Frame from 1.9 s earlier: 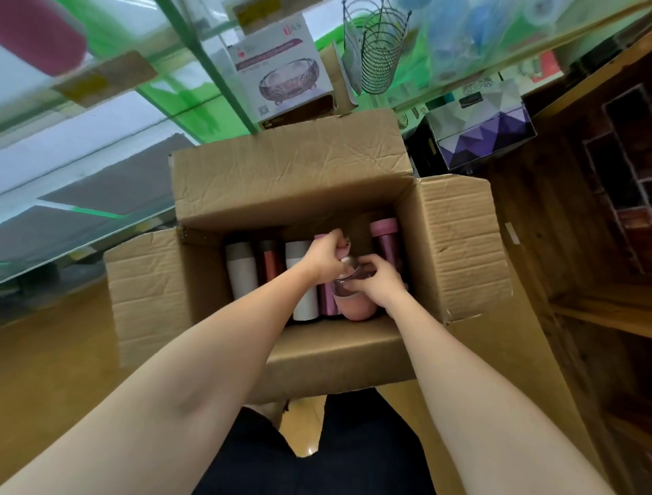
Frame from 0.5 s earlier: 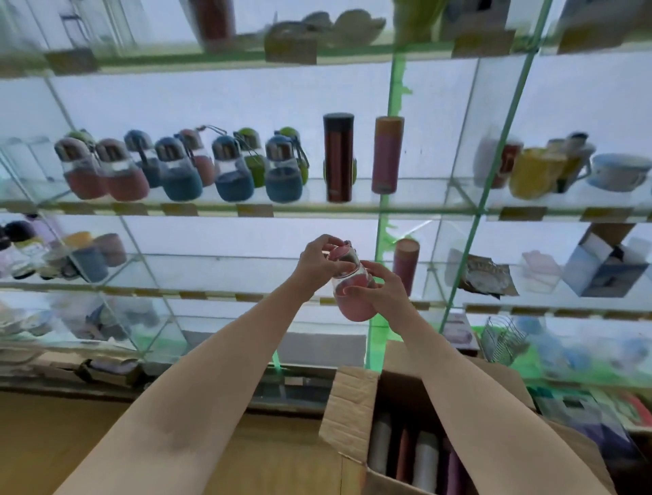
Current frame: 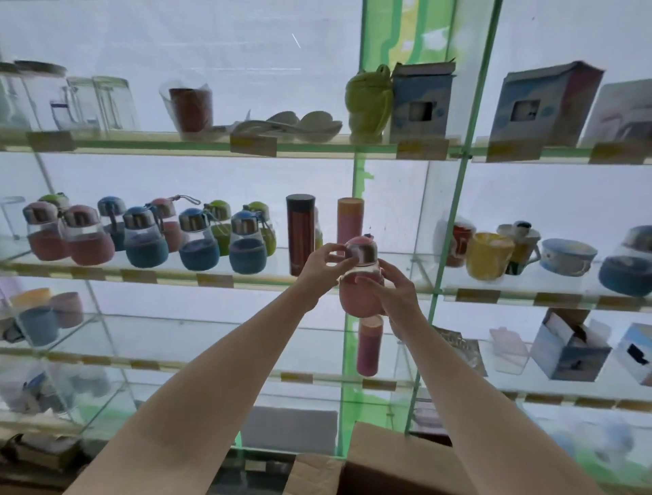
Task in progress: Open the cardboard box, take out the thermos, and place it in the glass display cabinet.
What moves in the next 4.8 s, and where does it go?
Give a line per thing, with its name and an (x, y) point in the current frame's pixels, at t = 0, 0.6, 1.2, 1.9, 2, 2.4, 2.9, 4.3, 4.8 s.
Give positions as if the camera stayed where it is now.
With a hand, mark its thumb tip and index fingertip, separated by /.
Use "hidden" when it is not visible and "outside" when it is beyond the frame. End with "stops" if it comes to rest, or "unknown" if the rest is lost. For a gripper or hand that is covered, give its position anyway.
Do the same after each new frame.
small glass bottle with pink sleeve: (362, 279) (395, 247) (391, 252) stops
purple thermos with pink lid: outside outside outside outside outside outside outside outside (363, 451)
left hand: (359, 259)/(350, 250) (396, 226)/(391, 219) (380, 249)/(376, 245) (372, 355)/(372, 356) (375, 385)/(375, 386) (404, 480)/(404, 482) outside outside (355, 435)/(357, 434)
right hand: (356, 280)/(368, 260) (395, 244)/(404, 230) (397, 258)/(414, 251) (400, 357)/(406, 356) (405, 394)/(410, 392) outside outside outside (376, 435)/(377, 446)

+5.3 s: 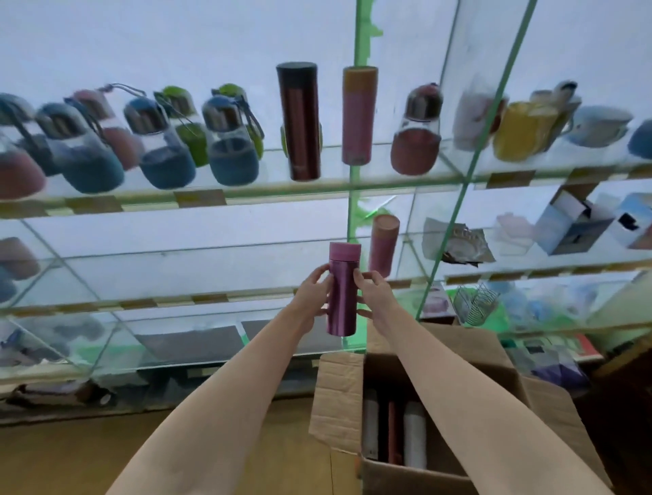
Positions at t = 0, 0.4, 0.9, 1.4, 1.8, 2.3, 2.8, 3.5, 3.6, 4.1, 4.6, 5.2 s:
purple thermos with pink lid: (343, 289) (329, 245) stops
white thermos with gray lid: (415, 435) (415, 435) (415, 435) (415, 435) (415, 435) (415, 435) (415, 435) (421, 438) (421, 439) (427, 440) (408, 407) (313, 334)
left hand: (335, 272)/(337, 266) (321, 236)/(322, 228) (312, 238)/(315, 243) (338, 299)/(340, 306) (385, 357)/(384, 367) (408, 392)/(410, 407) (417, 403)/(418, 414) (417, 425)/(406, 424) (422, 424)/(410, 425) (438, 421)/(417, 422) (420, 387)/(403, 386) (321, 309)/(312, 311)
right hand: (353, 269)/(355, 277) (338, 234)/(338, 238) (340, 241)/(337, 239) (371, 301)/(369, 310) (405, 365)/(407, 372) (447, 402)/(443, 407) (442, 410)/(442, 413) (439, 428)/(435, 432) (440, 431)/(434, 432) (452, 427)/(446, 429) (433, 393)/(426, 396) (340, 311)/(326, 321)

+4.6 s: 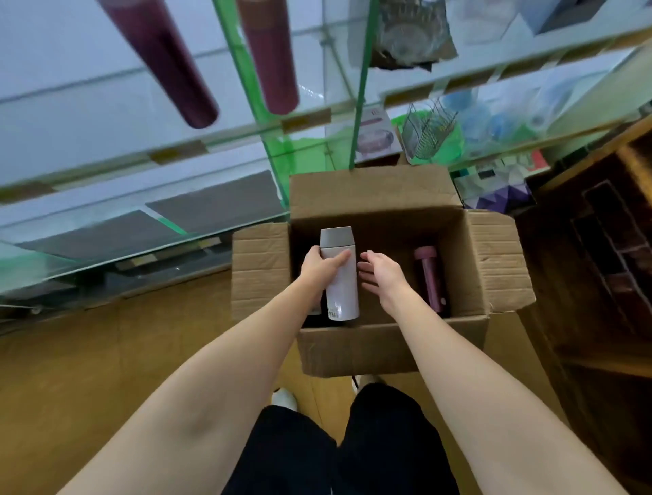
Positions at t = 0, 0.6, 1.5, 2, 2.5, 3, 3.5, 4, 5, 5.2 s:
white thermos with gray lid: (339, 274) (159, 229) (65, 105) (74, 81) stops
red thermos with black lid: (335, 287) (335, 287) (335, 287) (335, 287) (335, 287) (335, 287) (335, 287) (335, 287) (362, 275) (347, 263)
left hand: (351, 251)/(334, 252) (154, 188)/(153, 191) (44, 65)/(50, 72) (72, 73)/(51, 45) (68, 123)/(75, 133) (249, 209)/(261, 223) (324, 255)/(329, 268) (330, 268)/(321, 276) (349, 255)/(353, 259) (333, 243)/(335, 253)
right hand: (367, 254)/(361, 256) (200, 183)/(189, 202) (88, 75)/(90, 85) (115, 71)/(114, 73) (140, 111)/(141, 122) (315, 216)/(307, 230) (369, 269)/(361, 278) (365, 257)/(354, 273) (368, 247)/(370, 257) (348, 232)/(353, 243)

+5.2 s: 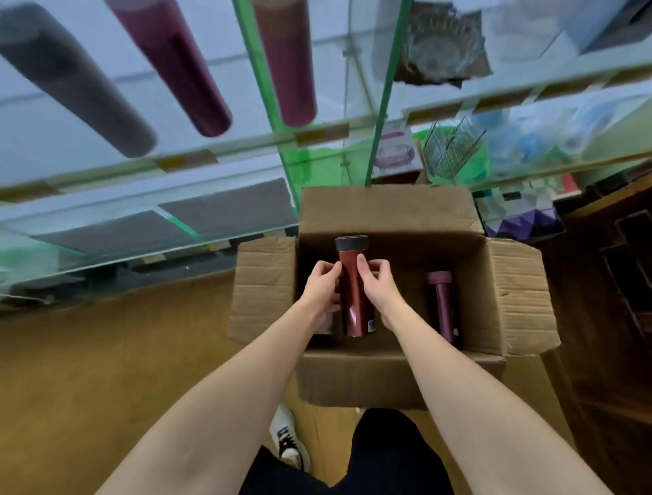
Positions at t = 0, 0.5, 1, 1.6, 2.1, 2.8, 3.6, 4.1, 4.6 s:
red thermos with black lid: (356, 286) (270, 249) (121, 202) (0, 115) (19, 107) (29, 110) stops
left hand: (341, 264)/(343, 275) (218, 211)/(236, 228) (27, 153)/(70, 173) outside outside (145, 198)/(162, 205) (387, 270)/(390, 281) (424, 275)/(425, 282) (404, 280)/(404, 287)
right hand: (358, 254)/(363, 265) (268, 202)/(275, 229) (72, 141)/(111, 178) outside outside/(10, 84) (189, 187)/(194, 203) (433, 290)/(423, 297) (450, 288)/(443, 293) (438, 283)/(435, 287)

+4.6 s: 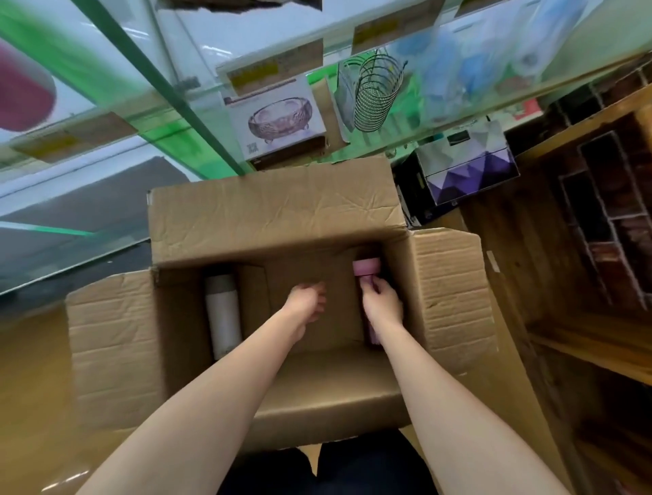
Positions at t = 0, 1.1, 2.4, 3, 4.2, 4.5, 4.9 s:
purple thermos with pink lid: (371, 299) (257, 324) outside outside outside stops
left hand: (321, 283)/(325, 289) (270, 317)/(247, 298) outside outside outside (45, 309)/(69, 319) (192, 308)/(194, 326)
right hand: (364, 279)/(364, 280) (300, 294)/(303, 293) outside outside outside (117, 334)/(118, 338) (242, 323)/(236, 326)

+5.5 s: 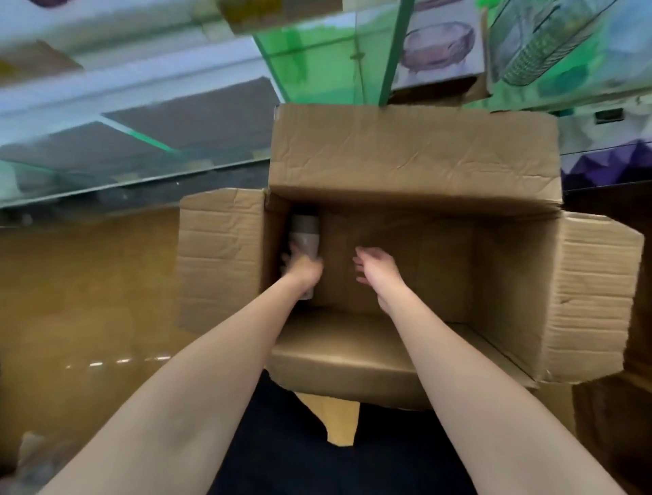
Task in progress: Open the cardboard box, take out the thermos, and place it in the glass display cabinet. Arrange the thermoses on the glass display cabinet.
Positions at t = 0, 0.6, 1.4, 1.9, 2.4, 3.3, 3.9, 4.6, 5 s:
white thermos with gray lid: (304, 255) (371, 268) (165, 291) hidden hidden hidden hidden hidden hidden
left hand: (321, 257)/(289, 244) (374, 252)/(354, 250) (175, 235)/(176, 211) unknown
right hand: (357, 250)/(355, 252) (396, 247)/(387, 253) (235, 216)/(225, 219) unknown

